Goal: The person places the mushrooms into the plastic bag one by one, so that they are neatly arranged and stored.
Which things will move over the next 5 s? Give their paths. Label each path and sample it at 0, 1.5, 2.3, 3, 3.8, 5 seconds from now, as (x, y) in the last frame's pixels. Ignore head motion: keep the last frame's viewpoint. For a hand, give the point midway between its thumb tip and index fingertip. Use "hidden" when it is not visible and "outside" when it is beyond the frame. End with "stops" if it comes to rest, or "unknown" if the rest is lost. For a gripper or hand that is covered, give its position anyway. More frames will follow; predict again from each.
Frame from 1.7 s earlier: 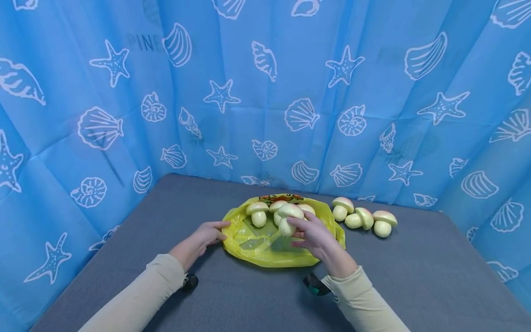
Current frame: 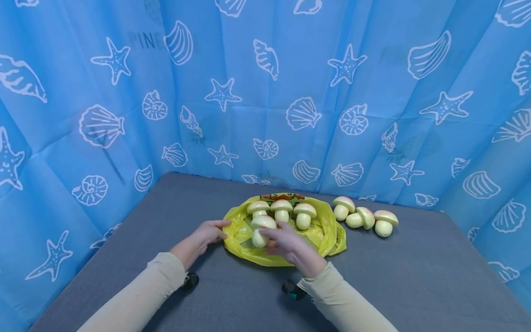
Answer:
white mushroom with pinkish cap: (262, 230) (247, 234) stops
right hand: (271, 227) (259, 234) (263, 236) (282, 228) (303, 221) (338, 216)

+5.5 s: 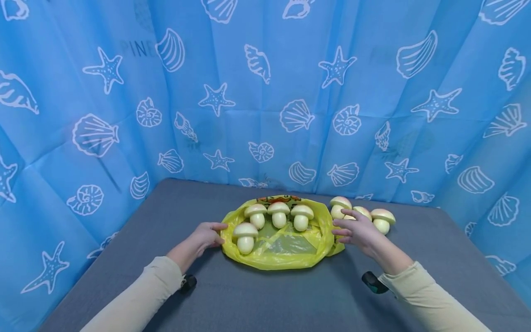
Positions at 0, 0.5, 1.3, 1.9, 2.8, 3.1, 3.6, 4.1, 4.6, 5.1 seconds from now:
right hand: (344, 216) (354, 213) (366, 210) (377, 208) (393, 210) (395, 213) (394, 215) (393, 217) (396, 218) (400, 219)

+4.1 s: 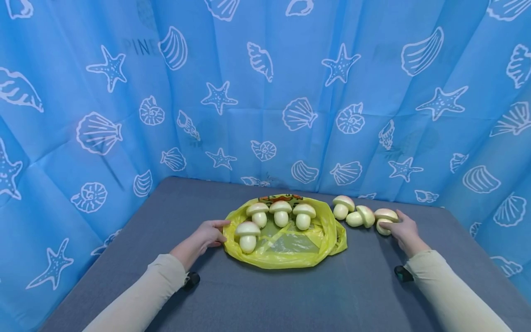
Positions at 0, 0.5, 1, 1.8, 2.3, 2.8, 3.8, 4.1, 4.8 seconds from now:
white mushroom with pinkish cap: (385, 220) (389, 222) (390, 223) (389, 223) (386, 224) (384, 224) (374, 225) (372, 225) (365, 224)
right hand: (397, 217) (399, 218) (403, 219) (404, 219) (401, 221) (399, 221) (388, 222) (385, 221) (379, 221)

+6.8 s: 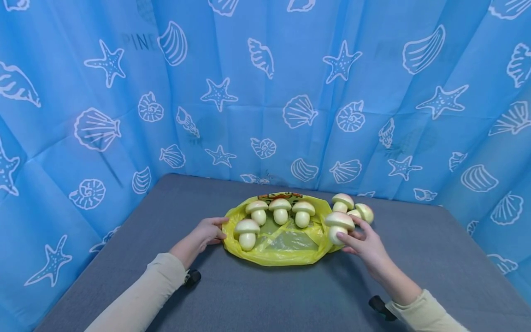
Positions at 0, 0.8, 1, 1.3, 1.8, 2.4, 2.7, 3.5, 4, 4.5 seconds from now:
white mushroom with pinkish cap: (339, 227) (326, 228) (322, 228) (317, 229) (309, 229) (300, 230) (296, 230) (284, 232) (276, 234) (273, 234)
right hand: (349, 224) (337, 224) (333, 225) (326, 227) (319, 226) (309, 227) (306, 228) (292, 229) (283, 231) (279, 231)

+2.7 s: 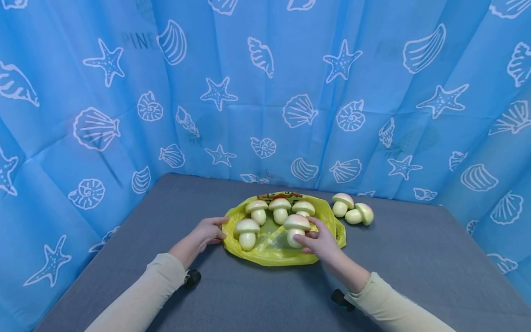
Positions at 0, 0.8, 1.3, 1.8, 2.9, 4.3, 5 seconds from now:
white mushroom with pinkish cap: (296, 230) (284, 232) (276, 234) stops
right hand: (306, 228) (293, 229) (283, 231) (279, 231) (289, 230) (356, 202) (368, 205)

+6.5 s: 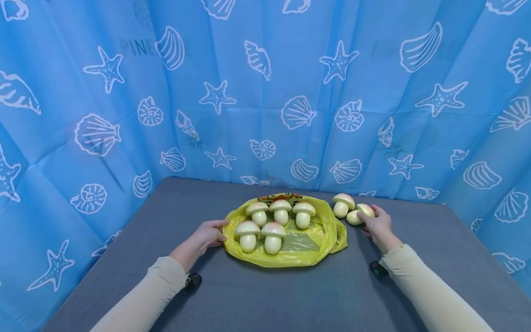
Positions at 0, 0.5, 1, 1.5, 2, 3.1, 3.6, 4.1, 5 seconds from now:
white mushroom with pinkish cap: (361, 215) (366, 217) (367, 218) (368, 218) (364, 221) (338, 226) (325, 226) (310, 230) (300, 240)
right hand: (373, 210) (378, 211) (378, 210) (378, 211) (375, 212) (345, 217) (333, 217) (318, 223) (306, 233)

